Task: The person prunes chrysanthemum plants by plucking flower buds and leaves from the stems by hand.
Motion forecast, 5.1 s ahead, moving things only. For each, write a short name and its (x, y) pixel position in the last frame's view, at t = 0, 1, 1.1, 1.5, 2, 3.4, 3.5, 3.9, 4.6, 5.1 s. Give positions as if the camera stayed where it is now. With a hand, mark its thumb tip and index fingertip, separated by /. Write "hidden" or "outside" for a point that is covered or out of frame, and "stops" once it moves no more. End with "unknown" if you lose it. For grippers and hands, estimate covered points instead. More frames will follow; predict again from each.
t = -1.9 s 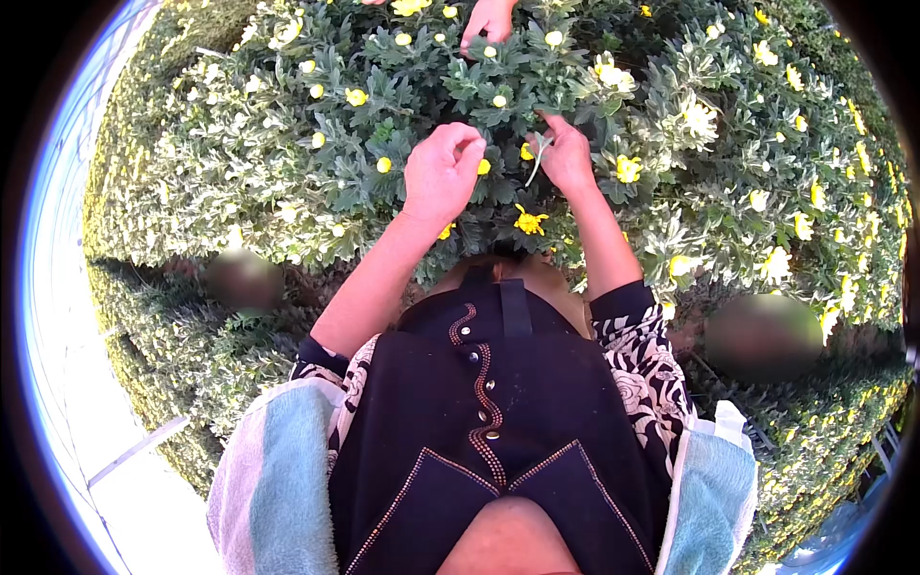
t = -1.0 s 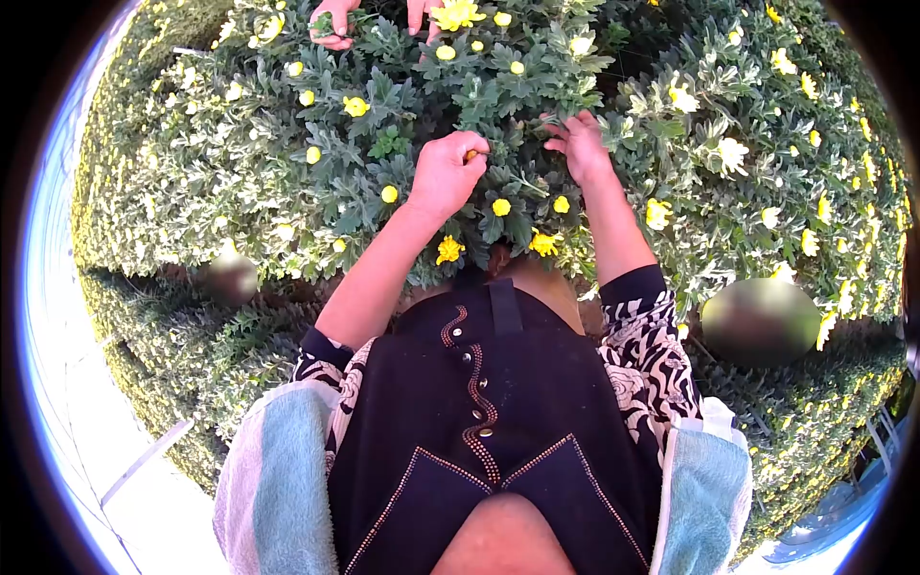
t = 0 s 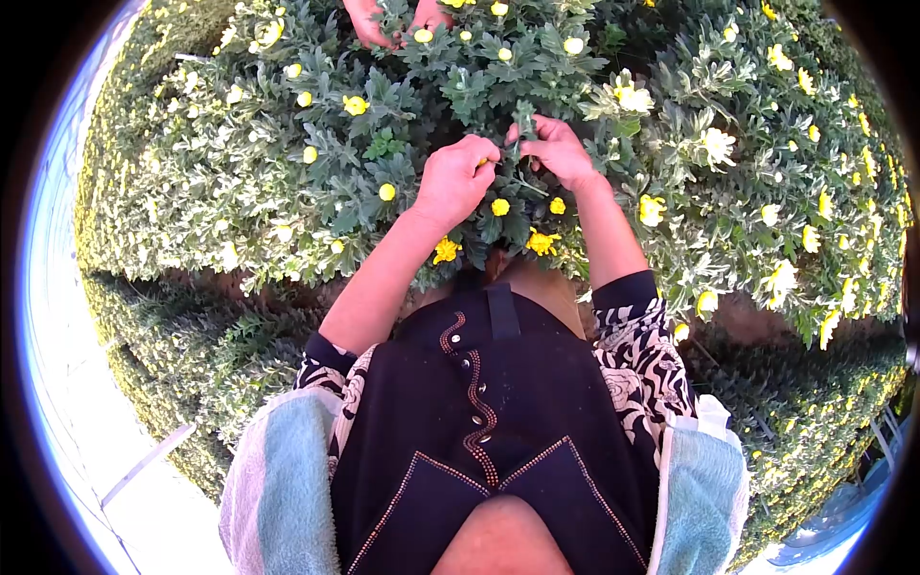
green leafy chrysanthemum sprig: hidden hidden hidden (586, 102) (612, 111) (581, 98) (583, 99) (595, 101) (574, 297) (543, 322)
small pale bud on a stalk: hidden hidden hidden hidden hidden (548, 102) (545, 103) (529, 106) (369, 319) hidden
left hand: (487, 163)/(491, 156) (562, 128)/(535, 113) (559, 105)/(548, 111) (556, 118)/(552, 101) (549, 112)/(548, 104) (551, 113)/(550, 98) (547, 111)/(549, 104) (534, 116)/(532, 106) (373, 322)/(365, 311) (363, 304)/(362, 286)
right hand: (520, 157)/(505, 144) (579, 104)/(576, 91) (572, 104)/(573, 90) (565, 111)/(567, 96) (583, 115)/(586, 101) (563, 107)/(557, 93) (562, 107)/(559, 99) (573, 107)/(578, 103) (572, 304)/(568, 284) (535, 335)/(550, 321)

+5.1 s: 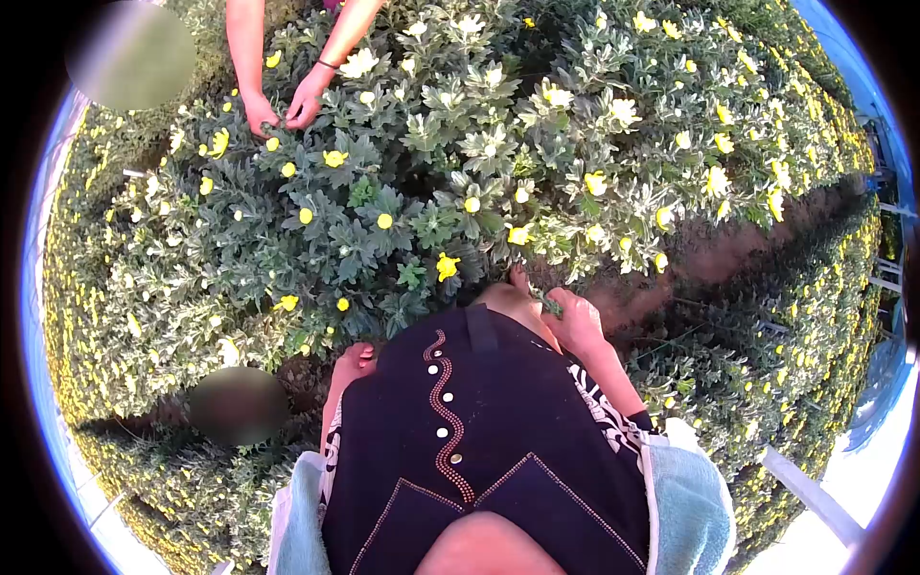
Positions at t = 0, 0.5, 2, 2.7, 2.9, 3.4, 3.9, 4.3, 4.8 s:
leafy shoot with a green bud: hidden hidden hidden hidden hidden hidden hidden (401, 260) (425, 251)
right hand: (546, 317)/(553, 300) (586, 298)/(593, 293) (510, 79)/(502, 89) (459, 83)/(462, 82) (477, 90)/(483, 89) (560, 101)/(565, 90) (432, 305)/(432, 286) (400, 268)/(401, 252) (411, 260)/(413, 251)

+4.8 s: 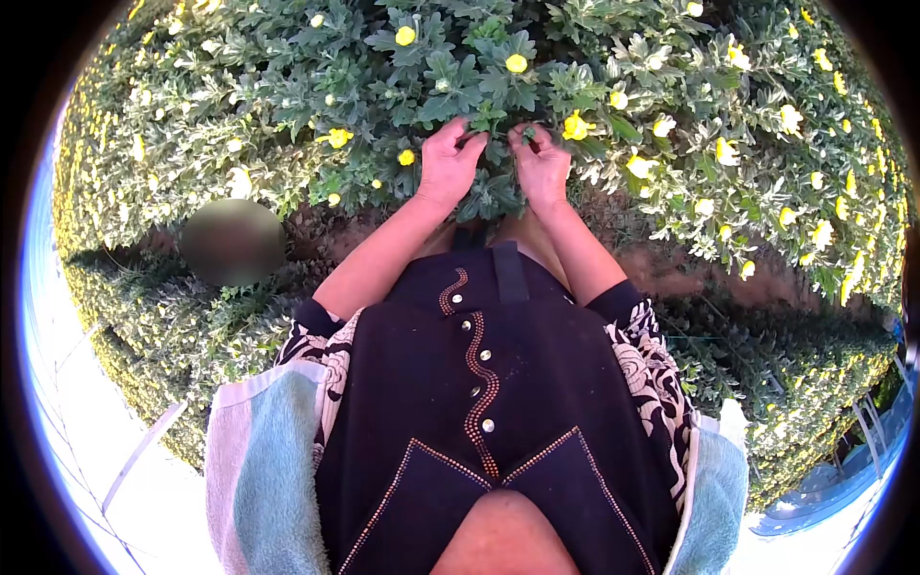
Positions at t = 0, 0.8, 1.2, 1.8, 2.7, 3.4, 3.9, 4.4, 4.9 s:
left hand: (486, 140)/(485, 130) (481, 173)/(488, 152) (440, 157)/(438, 151) (423, 133)/(416, 118) (420, 129)/(417, 123) (425, 137)/(421, 133) (431, 137)/(427, 131) (430, 142)/(426, 137) (439, 148)/(442, 140)
right hand: (508, 138)/(512, 130) (511, 123)/(509, 117) (458, 125)/(463, 105) (446, 137)/(450, 115) (444, 129)/(449, 128) (441, 120)/(446, 116) (436, 121)/(445, 117) (434, 124)/(431, 111) (465, 120)/(478, 101)

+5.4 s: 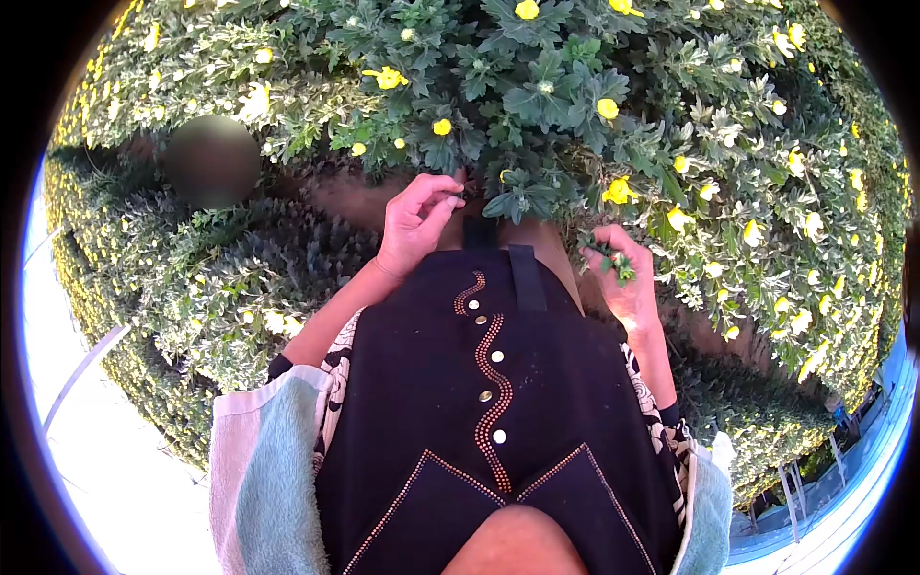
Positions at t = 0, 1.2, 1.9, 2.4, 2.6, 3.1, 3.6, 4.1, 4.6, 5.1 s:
left hand: (451, 201)/(457, 186) (545, 214)/(551, 198) (530, 214)/(529, 204) (651, 249)/(672, 210) (650, 259)/(673, 240) (635, 254)/(646, 251) (632, 251)/(651, 243) (643, 250)/(652, 250) (640, 266)/(650, 259) (504, 228)/(514, 222)
right hand: (591, 252)/(592, 242) (558, 175)/(552, 163) (607, 234)/(613, 226) (671, 243)/(670, 229) (648, 240)/(651, 225) (642, 247)/(651, 225) (643, 244)/(647, 232) (649, 223)/(648, 216) (666, 229)/(672, 225) (667, 214)/(669, 209)

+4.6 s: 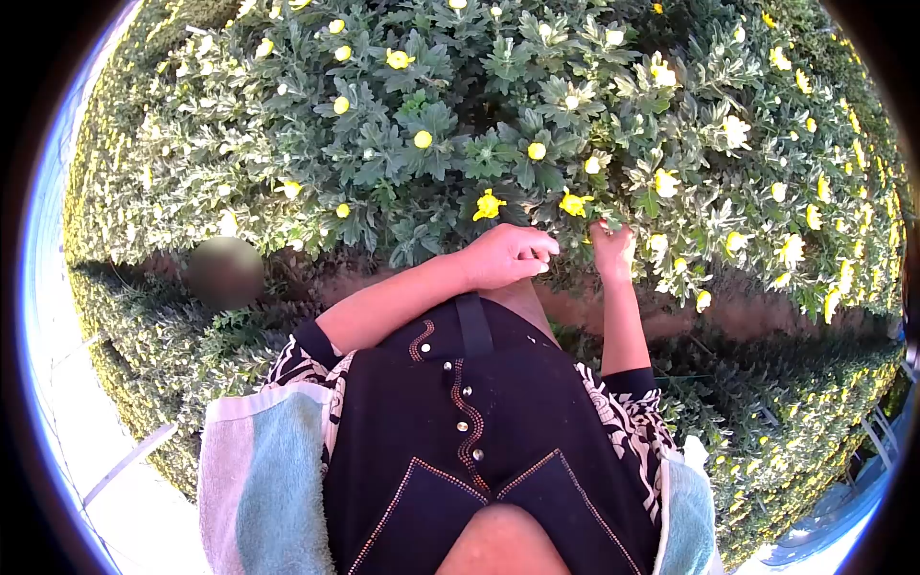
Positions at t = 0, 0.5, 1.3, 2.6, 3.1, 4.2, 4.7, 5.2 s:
leafy sprig with small yellow buds: hidden (312, 233) (312, 233) (312, 233) (309, 236) (253, 237) (282, 199) (336, 306)
small yellow flower bud: hidden (298, 243) (298, 243) (298, 243) (297, 239) (241, 248) (238, 241) (203, 233)
left hand: (539, 266)/(552, 256) (382, 272)/(392, 265) (270, 229)/(274, 219) (289, 247)/(289, 226) (296, 245)/(293, 228) (248, 254)/(240, 243) (238, 245)/(236, 239) (205, 237)/(208, 232)
right hand: (592, 223)/(603, 217) (528, 204)/(533, 199) (345, 244)/(349, 228) (319, 203)/(319, 194) (302, 213)/(312, 212) (241, 252)/(241, 244) (269, 221)/(277, 220) (338, 327)/(346, 297)

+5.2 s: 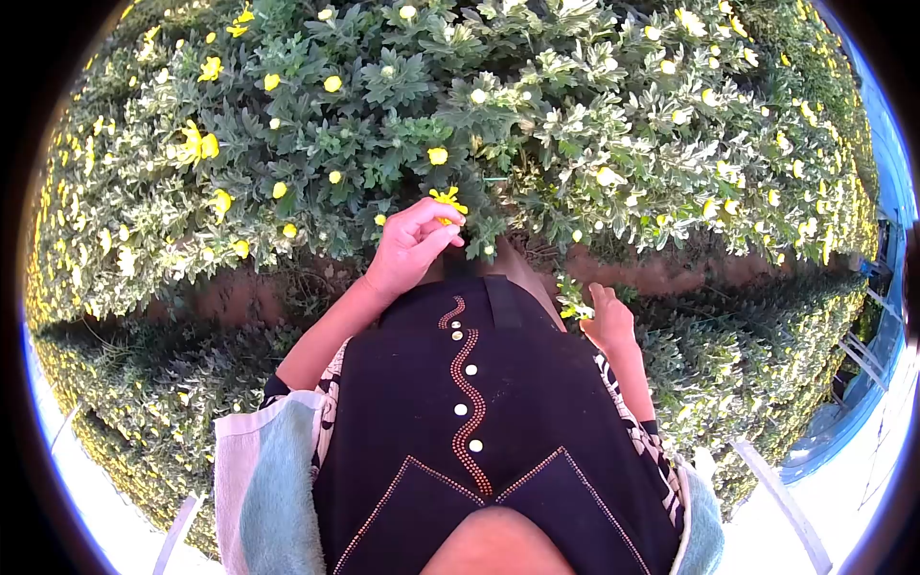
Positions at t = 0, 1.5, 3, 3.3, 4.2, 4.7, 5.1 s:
left hand: (453, 229)/(460, 221) (571, 116)/(565, 110) (569, 118)/(569, 116) (536, 155)/(534, 155) (447, 166)/(439, 138) (448, 114)/(439, 100) (449, 128)/(431, 124)
right hand: (591, 319)/(595, 288) (574, 122)/(573, 119) (604, 117)/(606, 114) (619, 120)/(624, 108) (529, 147)/(527, 124) (474, 104)/(475, 99) (511, 108)/(517, 95)

